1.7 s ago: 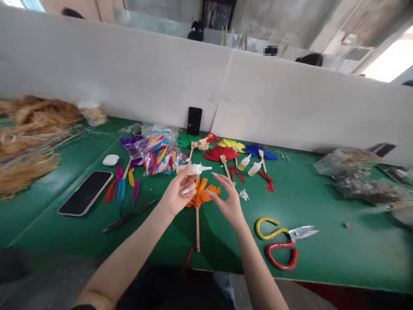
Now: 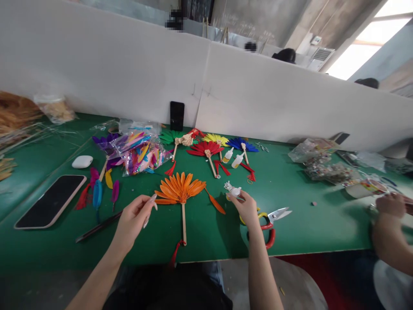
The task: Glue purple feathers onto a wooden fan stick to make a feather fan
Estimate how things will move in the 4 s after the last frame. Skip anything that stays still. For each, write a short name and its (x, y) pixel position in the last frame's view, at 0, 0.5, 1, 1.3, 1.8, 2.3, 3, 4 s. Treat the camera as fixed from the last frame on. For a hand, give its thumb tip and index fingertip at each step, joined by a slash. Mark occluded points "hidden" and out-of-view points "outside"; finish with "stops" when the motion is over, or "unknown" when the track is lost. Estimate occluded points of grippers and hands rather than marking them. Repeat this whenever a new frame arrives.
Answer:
single orange feather: (216, 203) (216, 204) (217, 200) (202, 206) (198, 181) (202, 178) (198, 178) hidden
left hand: (154, 200)/(154, 208) (153, 201)/(153, 211) (154, 212)/(153, 221) (186, 215)/(189, 201) (191, 194)/(186, 203) (176, 169)/(178, 173) (175, 170)/(177, 177) (181, 181)/(186, 178)
right hand: (229, 193)/(231, 190) (218, 207)/(220, 202) (229, 215)/(220, 209) (219, 220)/(209, 219) (206, 187)/(208, 172) (197, 176)/(199, 182) (193, 178)/(198, 185) (194, 178)/(199, 180)

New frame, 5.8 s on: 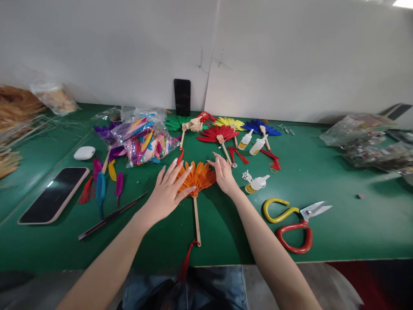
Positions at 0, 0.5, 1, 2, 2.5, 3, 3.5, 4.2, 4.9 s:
left hand: (191, 189)/(193, 168) (191, 210)/(195, 186) (188, 213)/(193, 192) (189, 214)/(193, 192) unknown
right hand: (216, 160)/(205, 162) (214, 161)/(206, 162) (214, 161)/(204, 166) (213, 161)/(205, 168) (213, 161)/(206, 159) (212, 163)/(204, 162) (200, 180)/(198, 189) stops

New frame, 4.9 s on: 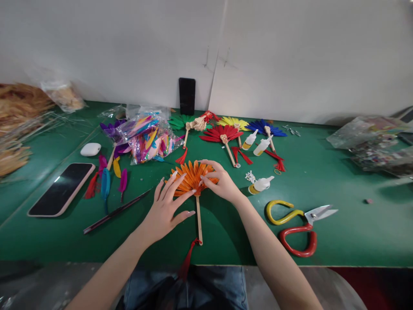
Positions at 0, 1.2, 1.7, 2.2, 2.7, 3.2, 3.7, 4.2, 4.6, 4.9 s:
left hand: (191, 211)/(195, 191) (189, 210)/(194, 191) (165, 187)/(168, 184) (155, 180)/(154, 184) (161, 188)/(156, 194) (172, 197)/(158, 193) (171, 191)/(164, 184) (170, 189)/(162, 191) (171, 186)/(163, 190) (172, 185)/(163, 188)
right hand: (204, 178)/(200, 186) (204, 176)/(201, 184) (224, 159)/(216, 167) (231, 161)/(224, 161) (234, 169)/(228, 164) (189, 235)/(197, 193) stops

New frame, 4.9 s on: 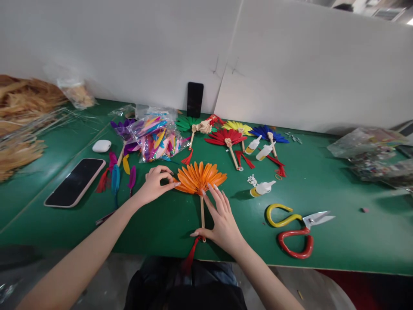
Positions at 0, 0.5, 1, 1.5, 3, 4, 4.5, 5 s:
left hand: (179, 183)/(170, 186) (177, 181)/(169, 186) (177, 179)/(170, 184) (177, 179)/(170, 184) (191, 208)/(197, 196) (188, 206)/(197, 194) stops
right hand: (193, 232)/(203, 192) (193, 232)/(202, 193) (193, 231)/(201, 192) (192, 231)/(206, 189) (203, 219)/(205, 198) stops

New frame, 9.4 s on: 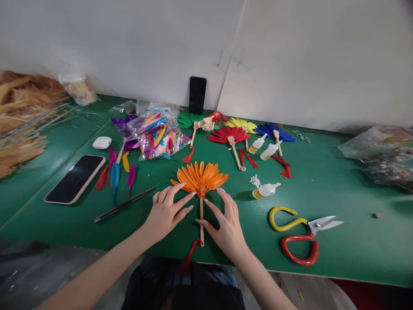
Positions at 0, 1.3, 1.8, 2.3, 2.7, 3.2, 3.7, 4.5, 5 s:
orange feather fan with red tassel: (201, 184) (201, 184) (201, 184) (201, 184) (205, 177) (216, 148) (217, 151) (204, 151) (204, 152)
left hand: (188, 207)/(195, 194) (188, 207)/(196, 194) (175, 201)/(175, 202) (198, 212)/(196, 215) (195, 212)/(192, 221) (200, 181)/(195, 187) (209, 177)/(207, 190) (196, 175)/(199, 188) (197, 175)/(199, 187)
right hand: (204, 218)/(205, 201) (204, 218)/(204, 204) (213, 214)/(214, 209) (223, 215)/(225, 207) (209, 217)/(209, 201) (208, 168)/(199, 171) (207, 170)/(199, 169) (245, 161)/(233, 173) (239, 163)/(232, 174)

